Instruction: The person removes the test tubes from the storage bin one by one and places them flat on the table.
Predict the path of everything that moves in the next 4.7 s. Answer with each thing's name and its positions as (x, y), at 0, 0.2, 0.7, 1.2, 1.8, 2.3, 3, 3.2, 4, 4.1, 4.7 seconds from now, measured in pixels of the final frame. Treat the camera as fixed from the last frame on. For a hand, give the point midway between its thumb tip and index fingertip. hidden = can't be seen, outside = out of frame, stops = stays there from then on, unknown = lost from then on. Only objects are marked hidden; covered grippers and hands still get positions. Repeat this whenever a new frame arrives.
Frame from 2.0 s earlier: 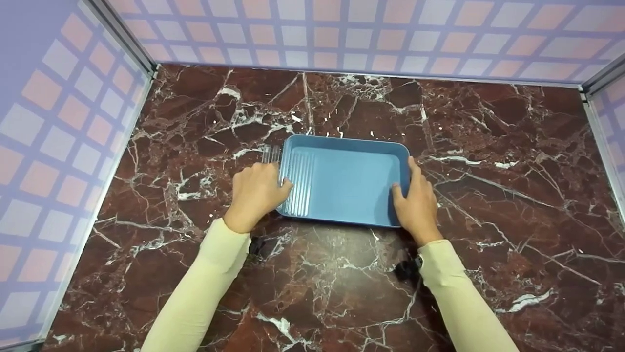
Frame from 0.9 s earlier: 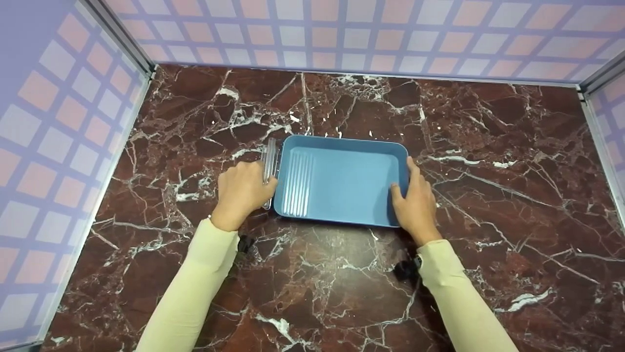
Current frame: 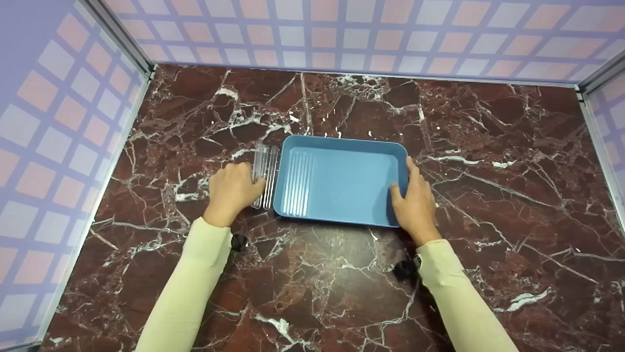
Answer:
left hand: (251, 178) (250, 179) (248, 179) (246, 179) (249, 177) (259, 177) (272, 175) (276, 176) (281, 181) stops

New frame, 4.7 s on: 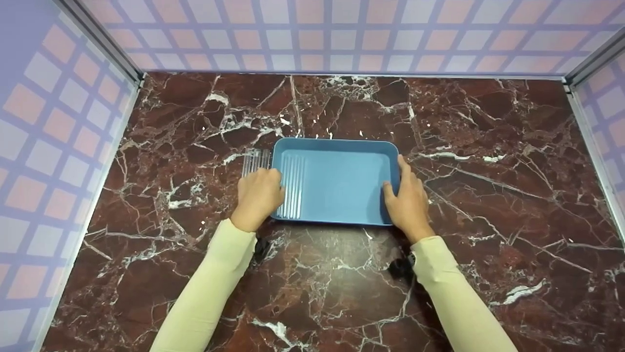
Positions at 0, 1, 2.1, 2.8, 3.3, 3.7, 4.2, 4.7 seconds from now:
clear glass test tube: (283, 184) (288, 184) (289, 181) (281, 175) (274, 174) (262, 173) (248, 175) (240, 177)
left hand: (270, 185) (277, 187) (277, 184) (272, 182) (266, 179) (255, 178) (243, 178) (235, 179)

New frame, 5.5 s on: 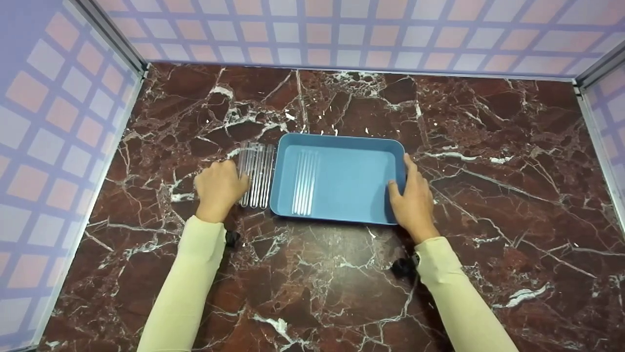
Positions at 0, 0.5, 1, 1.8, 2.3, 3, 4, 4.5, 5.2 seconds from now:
clear glass test tube: (298, 182) (298, 182) (298, 182) (298, 182) (298, 182) (298, 182) (301, 182) (296, 176) (262, 165)
left hand: (235, 175) (234, 173) (243, 172) (270, 177) (282, 182) (291, 188) (289, 188) (287, 187) (254, 180)

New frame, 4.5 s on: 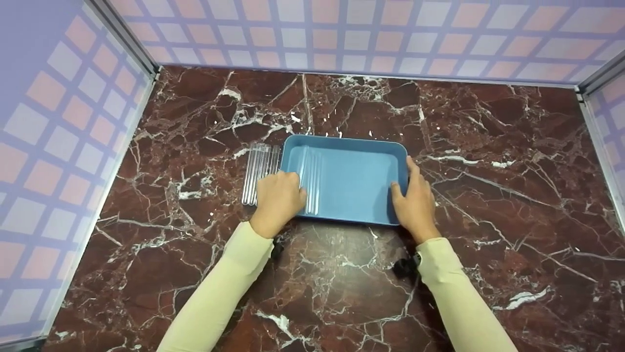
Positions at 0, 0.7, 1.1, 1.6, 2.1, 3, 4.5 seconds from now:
clear glass test tube: (301, 176) (268, 165) (243, 166) (238, 171) stops
left hand: (291, 187) (260, 179) (237, 177) (232, 179) (232, 179) (245, 177) (306, 187)

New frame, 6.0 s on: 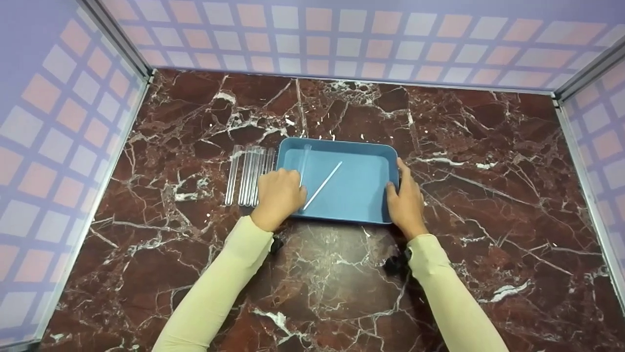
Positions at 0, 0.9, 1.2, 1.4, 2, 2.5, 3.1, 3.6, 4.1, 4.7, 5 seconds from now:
clear glass test tube: (302, 175) (286, 170) (278, 168) (271, 167) (249, 170) (243, 172) (238, 173) stops
left hand: (292, 185) (277, 181) (269, 181) (263, 180) (242, 180) (236, 182) (232, 181) (232, 180) (236, 179) (259, 180) (269, 181)

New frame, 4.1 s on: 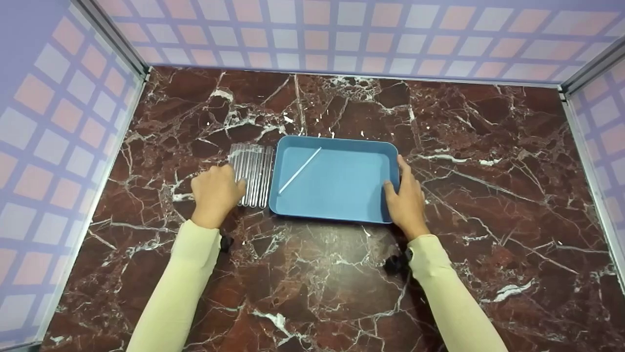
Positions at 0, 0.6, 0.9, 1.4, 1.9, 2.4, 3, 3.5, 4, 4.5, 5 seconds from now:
left hand: (234, 179) (257, 180) (267, 180) (281, 183) (286, 178) (286, 178) (284, 178) (283, 179) (284, 181) stops

